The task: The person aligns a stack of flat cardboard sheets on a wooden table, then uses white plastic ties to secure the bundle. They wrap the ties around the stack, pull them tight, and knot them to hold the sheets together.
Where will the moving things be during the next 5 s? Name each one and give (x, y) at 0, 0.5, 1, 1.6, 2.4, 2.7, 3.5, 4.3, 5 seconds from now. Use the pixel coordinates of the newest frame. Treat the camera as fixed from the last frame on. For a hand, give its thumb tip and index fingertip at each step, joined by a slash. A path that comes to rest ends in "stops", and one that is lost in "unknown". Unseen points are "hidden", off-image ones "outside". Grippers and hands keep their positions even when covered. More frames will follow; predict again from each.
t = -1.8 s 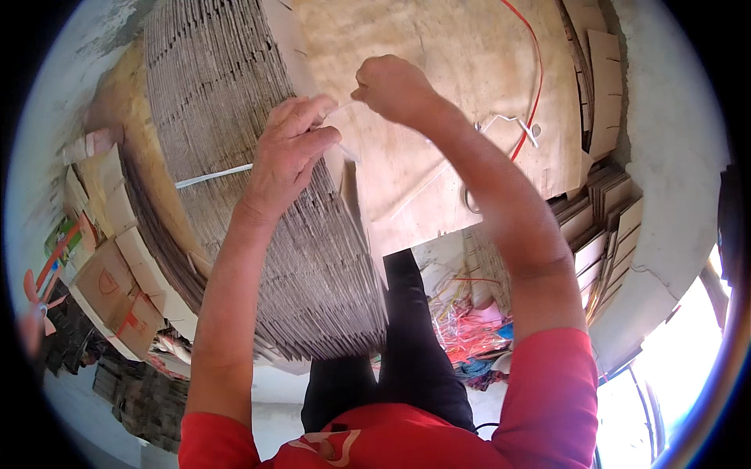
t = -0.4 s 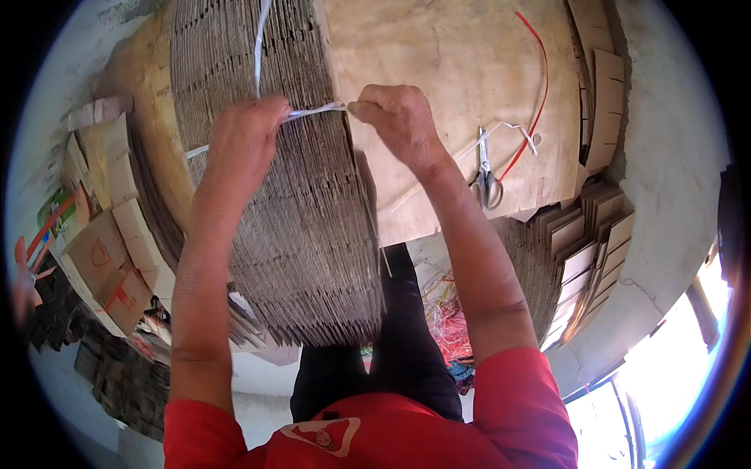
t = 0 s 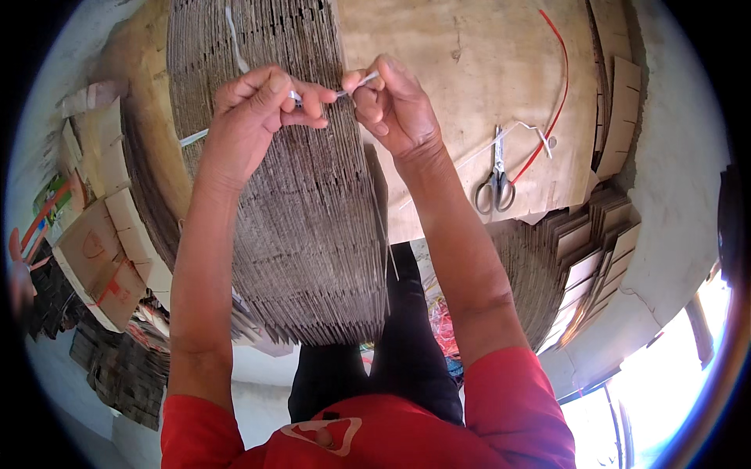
white plastic tie: (299, 98) (314, 97) (309, 99) (300, 97) (286, 101) (248, 117) (295, 101) (292, 104) (323, 102)
left hand: (282, 69)/(295, 104) (290, 71)/(277, 108) (297, 78)/(289, 106) (295, 78)/(288, 107) (294, 121)/(291, 94) (317, 118)/(337, 75) (243, 115)/(237, 112) (246, 108)/(243, 106) (382, 56)/(384, 60)
right hand: (382, 60)/(385, 82) (353, 66)/(364, 84) (369, 105)/(373, 99) (339, 52)/(357, 83) (359, 49)/(371, 74) (360, 46)/(365, 71) (344, 47)/(354, 73) (353, 48)/(364, 74) (363, 76)/(348, 82)

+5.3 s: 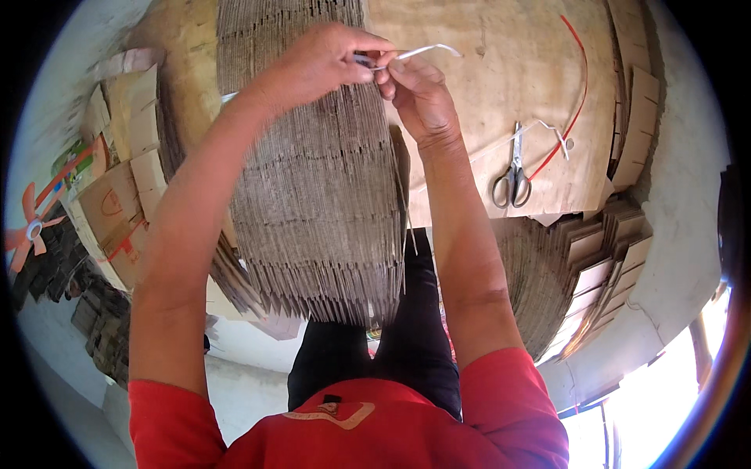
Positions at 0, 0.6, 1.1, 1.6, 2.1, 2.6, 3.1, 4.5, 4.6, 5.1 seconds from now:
white plastic tie: (370, 62) (283, 84) (270, 85) (371, 70) (366, 70) (363, 68) (303, 72) stops
white plastic tie: (490, 147) (490, 147) (490, 147) (490, 147) (490, 147) (490, 147) (490, 147) (258, 147) (274, 123) (347, 175)
left hand: (373, 68)/(389, 50) (378, 62)/(373, 65) (370, 66)/(368, 70) (361, 67)/(364, 64) (344, 57)/(338, 55) (328, 69)/(326, 51) (293, 270)/(278, 252) (222, 175)/(224, 173) (230, 194)/(235, 188) (273, 278)/(274, 271)
right hand: (395, 63)/(383, 62) (385, 73)/(390, 57) (378, 80)/(384, 80) (406, 70)/(404, 71) (404, 93)/(405, 93) (408, 91)/(401, 81) (291, 255)/(265, 222) (275, 243)/(275, 240) (282, 237)/(282, 235) (290, 227)/(287, 222)

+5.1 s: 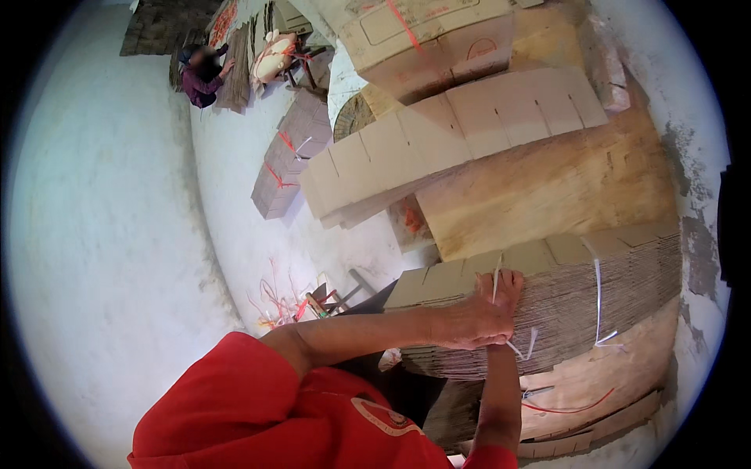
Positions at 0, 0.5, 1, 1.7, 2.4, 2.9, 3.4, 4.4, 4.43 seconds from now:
white plastic tie: (496, 285) (502, 293) (495, 299) (482, 295) (487, 281) (501, 340) (527, 350) (507, 350) (506, 350)
left hand: (500, 344)/(500, 339) (495, 392)/(505, 383) (494, 363)/(503, 362) (496, 372)/(509, 374) (505, 365)/(507, 365) (508, 366)/(513, 368) (507, 365)/(512, 368) (514, 365)/(516, 362) (516, 363)/(516, 359)
right hand: (478, 283)/(482, 280) (502, 350)/(509, 347) (518, 386)/(513, 378) (488, 361)/(507, 356) (503, 360)/(501, 352) (517, 349)/(515, 347) (541, 361)/(541, 357) (504, 366)/(516, 369) (506, 366)/(517, 370)

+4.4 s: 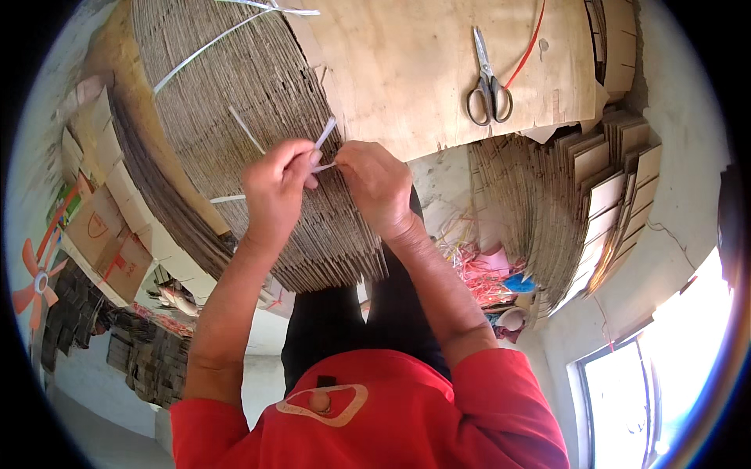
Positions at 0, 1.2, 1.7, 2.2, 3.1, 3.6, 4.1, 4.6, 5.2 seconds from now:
white plastic tie: (323, 165) (327, 155) (317, 149) (307, 157) (302, 154) (288, 168) (325, 151) (346, 142) (332, 150)
left hand: (321, 161)/(320, 159) (309, 159)/(307, 161) (309, 182)/(301, 184) (299, 174)/(275, 183) (289, 163)/(272, 181) (375, 205)/(348, 204) (380, 58)/(414, 23) (325, 151)/(322, 146) (328, 150)/(326, 155)
right hand: (348, 165)/(343, 154) (360, 169)/(360, 159) (363, 128)/(361, 146) (345, 127)/(345, 134) (332, 119)/(358, 148) (336, 111)/(346, 138) (339, 141)/(330, 142) (340, 146)/(333, 144) (339, 155)/(336, 139)

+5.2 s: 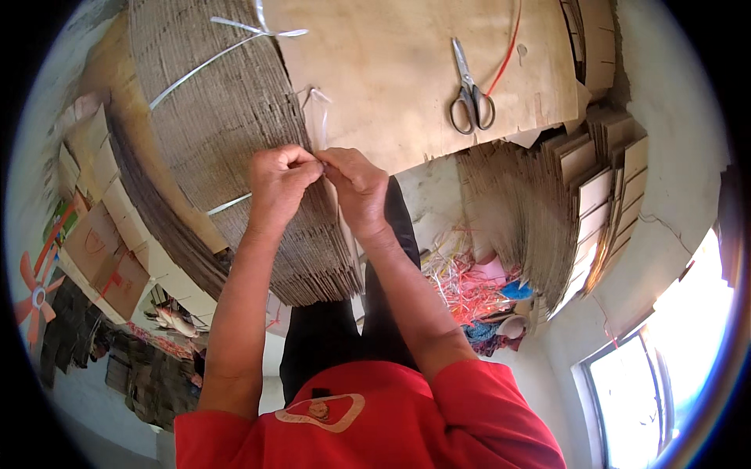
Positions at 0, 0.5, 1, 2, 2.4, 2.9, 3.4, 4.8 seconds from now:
stack of flat cardboard sheets: (235, 111) (235, 111) (235, 111) (254, 105) (243, 139) (199, 326) (236, 390) (242, 336)
white plastic tie: (319, 164) (330, 166) (312, 167) (269, 344) stops
left hand: (316, 165)/(314, 170) (323, 168)/(320, 169) (288, 172)/(285, 170) (196, 158)/(203, 150) (220, 199)/(183, 181) (211, 417)/(161, 418) (278, 435)/(250, 438) (253, 355)/(248, 351)
right hand: (327, 170)/(323, 154) (336, 177)/(333, 173) (353, 182)/(350, 177) (331, 78)/(326, 85) (353, 82)/(333, 92) (268, 227)/(263, 235) (262, 333)/(267, 338) (257, 323)/(264, 324)

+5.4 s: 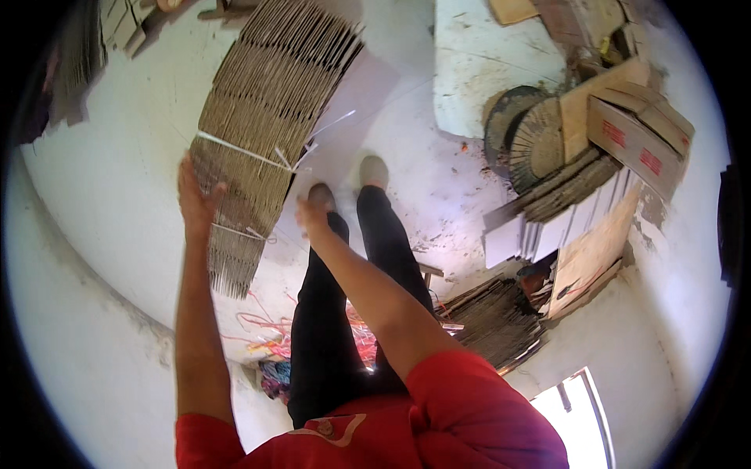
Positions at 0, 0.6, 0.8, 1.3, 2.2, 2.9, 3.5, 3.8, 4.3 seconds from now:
white plastic tie: hidden hidden hidden hidden hidden hidden (363, 379) (353, 356) (231, 240)
left hand: (223, 181)/(194, 154) (308, 281)/(303, 276) (291, 297)/(286, 293) (307, 366)/(303, 362) (315, 398)/(314, 396) (341, 367)/(341, 364) (388, 380)/(379, 383) (372, 355)/(371, 348) unknown
right hand: (298, 197)/(297, 209) (272, 284)/(280, 265) (254, 294)/(261, 279) (268, 324)/(277, 312) (316, 340)/(318, 336) (361, 326)/(360, 321) (364, 385)/(365, 387) (347, 358)/(348, 357) (329, 349)/(329, 347)

